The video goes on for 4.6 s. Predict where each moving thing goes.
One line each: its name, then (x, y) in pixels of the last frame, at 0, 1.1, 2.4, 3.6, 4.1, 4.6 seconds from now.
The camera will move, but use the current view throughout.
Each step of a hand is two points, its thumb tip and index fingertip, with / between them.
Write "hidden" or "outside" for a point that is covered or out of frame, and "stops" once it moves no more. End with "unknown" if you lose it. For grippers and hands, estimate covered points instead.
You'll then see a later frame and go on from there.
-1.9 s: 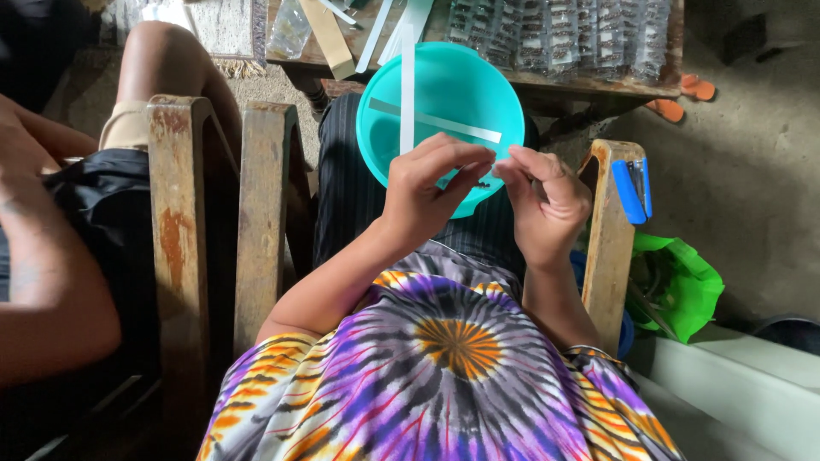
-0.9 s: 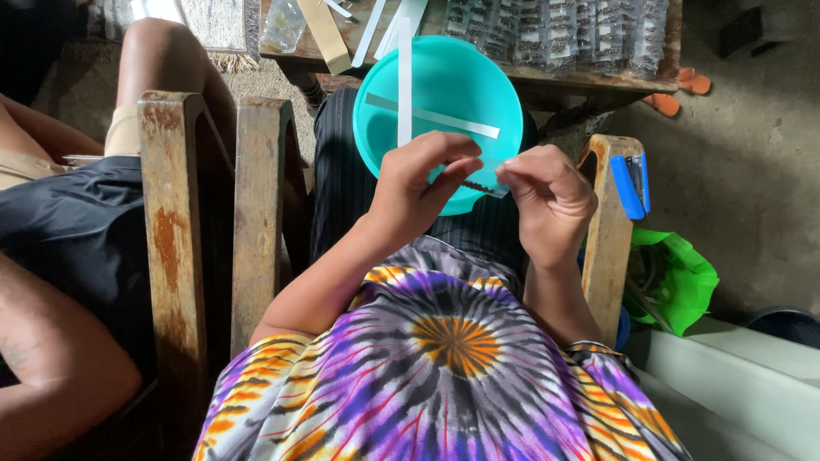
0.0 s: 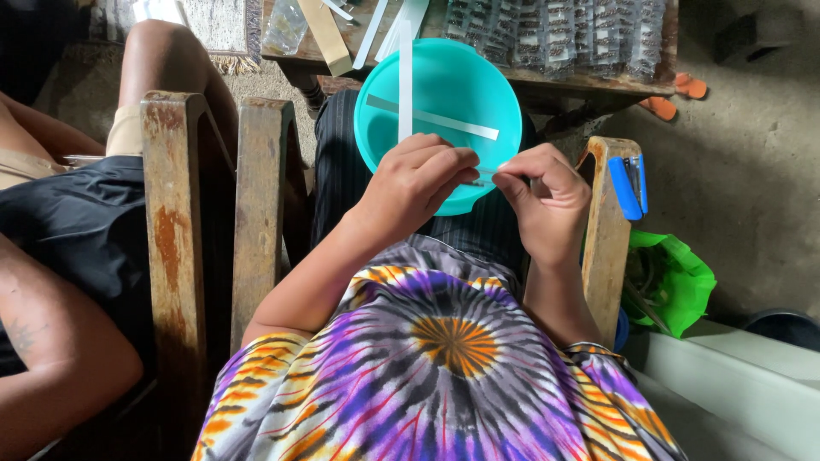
long white paper strip: (406, 83) (406, 83) (406, 83) (406, 83) (406, 83) (402, 107)
small clear packet of peppercorns: (483, 178) (487, 188) (466, 176) (461, 167) (417, 186) (422, 196)
left hand: (475, 166)/(478, 164) (489, 173)/(494, 162) (467, 159)/(471, 152) (453, 155)/(460, 156) (410, 178)/(416, 175) (388, 174)/(412, 168)
right hand: (490, 169)/(497, 169) (495, 175)/(502, 180) (493, 168)/(493, 175) (476, 158)/(475, 156) (427, 169)/(429, 174) (433, 182)/(432, 185)

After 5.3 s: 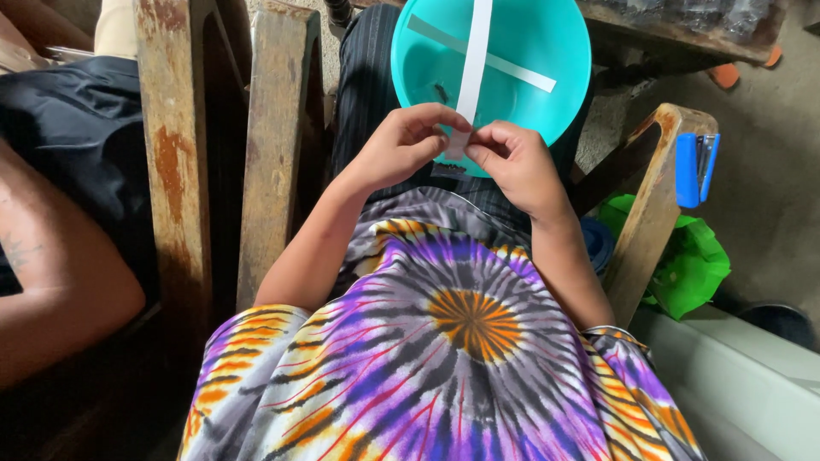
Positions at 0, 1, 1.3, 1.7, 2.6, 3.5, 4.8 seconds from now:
blue stapler: (696, 168) (696, 168) (696, 168) (696, 168) (696, 168) (588, 152) (501, 183)
long white paper strip: (477, 51) (480, 58) (471, 64) (467, 71) (474, 76) (477, 73) (513, 83)
small clear packet of peppercorns: (450, 163) (459, 156) (459, 162) (456, 162) (463, 162) (466, 166) (456, 174)
left hand: (446, 141)/(477, 123) (448, 145)/(478, 128) (447, 147)/(468, 114) (455, 144)/(452, 144) (456, 159)/(456, 155) (457, 149)/(455, 153) (493, 179)/(496, 152)
right hand: (464, 147)/(464, 145) (467, 151)/(469, 151) (471, 144)/(469, 144) (473, 145)/(476, 150) (490, 150)/(494, 144) (588, 167)/(592, 134) (466, 186)/(494, 174)

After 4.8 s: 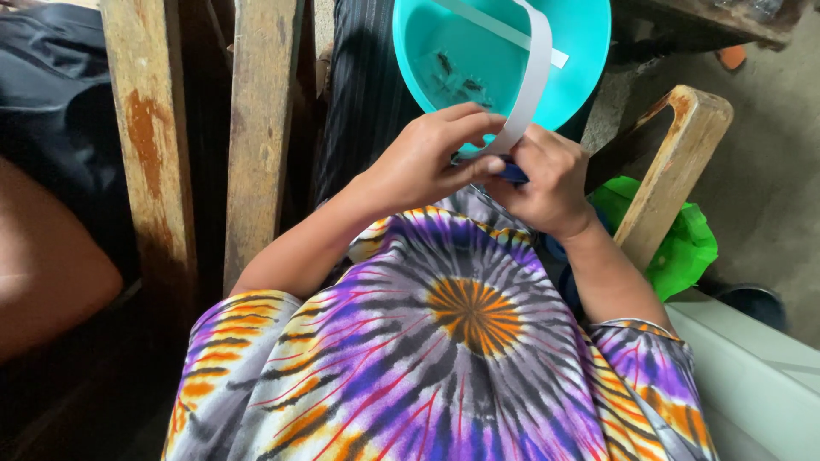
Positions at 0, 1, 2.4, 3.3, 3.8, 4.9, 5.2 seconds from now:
blue stapler: (510, 166) (690, 153) (693, 168) stops
long white paper strip: (539, 58) outside outside (522, 2) outside stops
small clear packet of peppercorns: (464, 156) (490, 114) (495, 54) (486, 72) hidden hidden (514, 52)
small clear packet of peppercorns: hidden hidden (478, 107) (477, 67) (531, 47) (524, 101) (518, 110)
left hand: (504, 163)/(508, 133) (497, 85)/(468, 85) (462, 164)/(475, 132) (477, 44)/(479, 43) (514, 47)/(523, 16) (514, 97)/(516, 53) (517, 87)/(489, 79)
right hand: (472, 169)/(503, 156) (673, 139)/(727, 115) (524, 7)/outside (526, 11)/(527, 19) (509, 49)/(523, 67) (540, 94)/(576, 86) (546, 99)/(579, 104)

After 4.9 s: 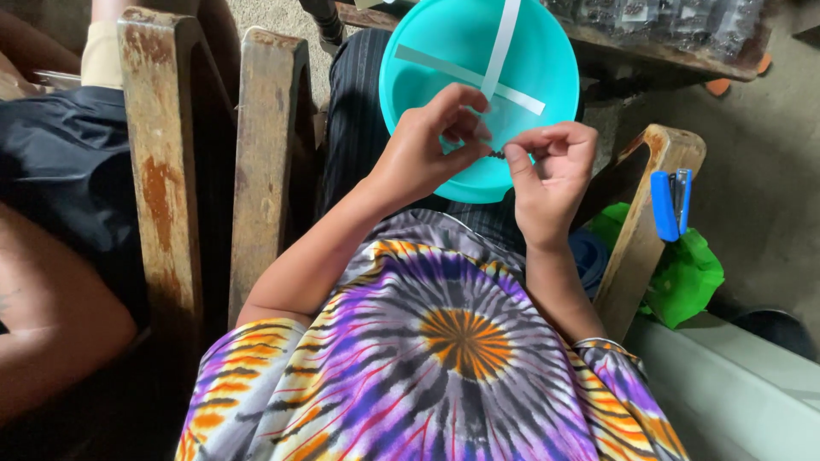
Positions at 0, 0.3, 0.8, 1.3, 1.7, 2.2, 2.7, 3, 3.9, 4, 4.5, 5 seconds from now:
long white paper strip: (505, 36) (505, 36) (505, 36) (505, 36) (505, 36) (505, 36) (505, 36) (505, 36) (505, 36) (505, 36) (508, 48) (576, 87)
small clear packet of peppercorns: hidden (480, 115) (480, 115) (480, 115) (480, 115) (480, 115) (480, 115) (480, 115) (480, 115) (480, 115) (480, 115) (509, 164)
small clear packet of peppercorns: (496, 152) (489, 162) (489, 164) (490, 177) (487, 174) (495, 165) (497, 168) (496, 168) (518, 187) (534, 178) (550, 162) (530, 159)
left hand: (487, 149)/(483, 113) (486, 142)/(460, 137) (487, 147)/(498, 145) (492, 150)/(502, 146) (490, 152)/(500, 153) (487, 157)/(499, 139) (491, 158)/(500, 151) (494, 163)/(503, 147) (523, 174)/(512, 177) (527, 159)/(522, 148) (491, 89)/(505, 87) (506, 133)/(555, 128)
right hand: (511, 145)/(543, 137) (515, 151)/(545, 154) (508, 160)/(520, 151) (514, 164)/(523, 162) (511, 168)/(513, 166) (507, 163)/(520, 148) (517, 161)/(511, 152) (512, 164)/(516, 153) (529, 172)/(533, 180) (549, 165)/(550, 175) (569, 154)/(569, 163) (543, 138)/(549, 143)

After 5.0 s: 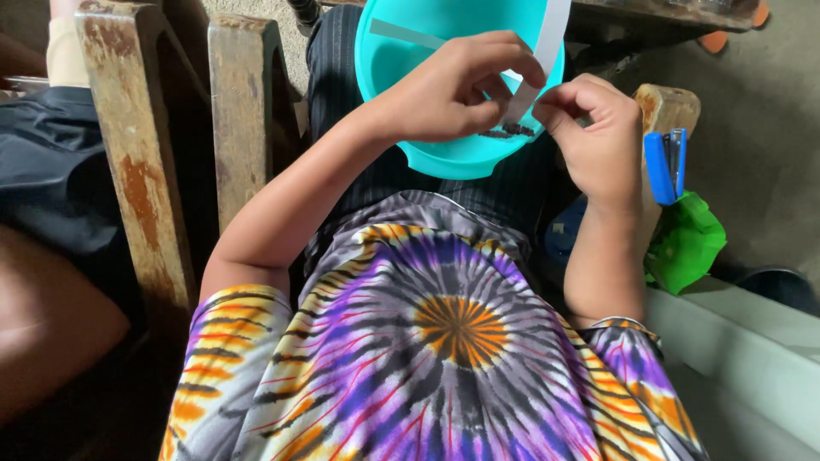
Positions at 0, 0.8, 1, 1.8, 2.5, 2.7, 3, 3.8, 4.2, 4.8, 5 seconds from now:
blue stapler: (664, 166) (664, 166) (664, 166) (664, 166) (664, 148) (614, 131) (537, 143) (515, 147) (516, 142) (670, 132) (674, 138)
long white paper strip: (552, 32) (545, 31) (541, 35) (534, 43) (522, 42) (527, 43) (541, 44) (530, 49) (537, 49) (415, 24) (435, 19)
small clear packet of peppercorns: (496, 132) (485, 152) (484, 155) (480, 147) (467, 142) (468, 144) (478, 148) hidden hidden (434, 96) (444, 98)
small clear packet of peppercorns: (519, 127) (501, 138) (501, 142) (499, 139) (482, 133) (482, 136) (489, 142) (491, 139) (489, 134) (442, 89) (452, 92)
left hand: (491, 100)/(542, 90) (472, 117)/(532, 104) (495, 115)/(529, 108) (494, 114)/(495, 110) (471, 104)/(478, 108) (473, 107)/(482, 109) (482, 114)/(492, 108) (488, 125)/(492, 124) (511, 160)/(509, 123) (442, 64)/(431, 64) (451, 68)/(439, 72)
right hand: (532, 104)/(538, 108) (507, 114)/(518, 124) (507, 117)/(515, 122) (512, 113)/(523, 124) (637, 144)/(683, 141) (603, 142)/(624, 97) (518, 157)/(528, 113) (491, 159)/(516, 128) (491, 158)/(516, 122) (643, 126)/(685, 116) (649, 131)/(699, 126)

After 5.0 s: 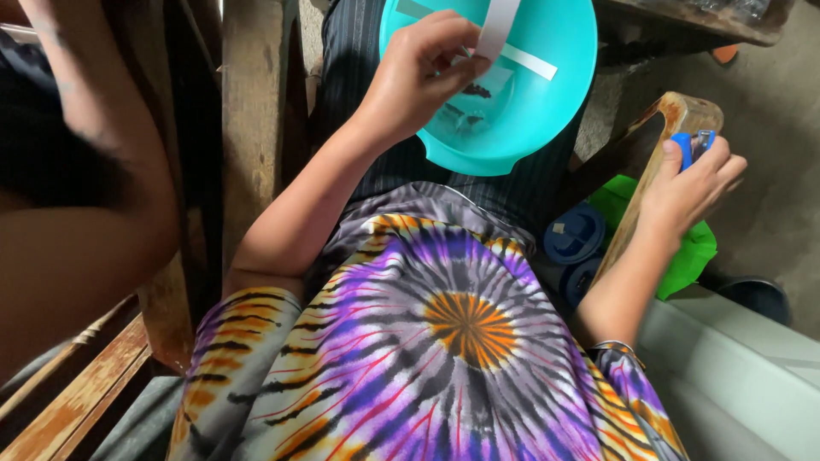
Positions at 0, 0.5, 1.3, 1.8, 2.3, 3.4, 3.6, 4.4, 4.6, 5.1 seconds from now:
long white paper strip: (501, 13) outside (493, 15) outside stops
small clear packet of peppercorns: (473, 92) (473, 91) (474, 91) (482, 74) stops
small clear packet of peppercorns: (480, 86) (481, 83) (481, 81) (486, 67) stops
small clear packet of peppercorns: hidden hidden hidden hidden (493, 88) (514, 135) (519, 144) (534, 140) stops
left hand: (484, 62)/(472, 64) (519, 95)/(506, 84) (431, 116)/(433, 110) (399, 104)/(412, 112) (503, 103)/(512, 45) (522, 116)/(522, 72) (518, 119)/(500, 102) (524, 121)/(535, 120) (529, 116)/(539, 105) (529, 117)/(528, 116)
right hand: (666, 141)/(717, 141) (544, 50)/(560, 39) (501, 26)/(497, 25) (491, 55)/(487, 39) (502, 96)/(503, 97) (527, 137)/(578, 96) (552, 138)/(595, 122) (546, 133)/(557, 125) (540, 130)/(553, 122) (554, 126)/(558, 128)

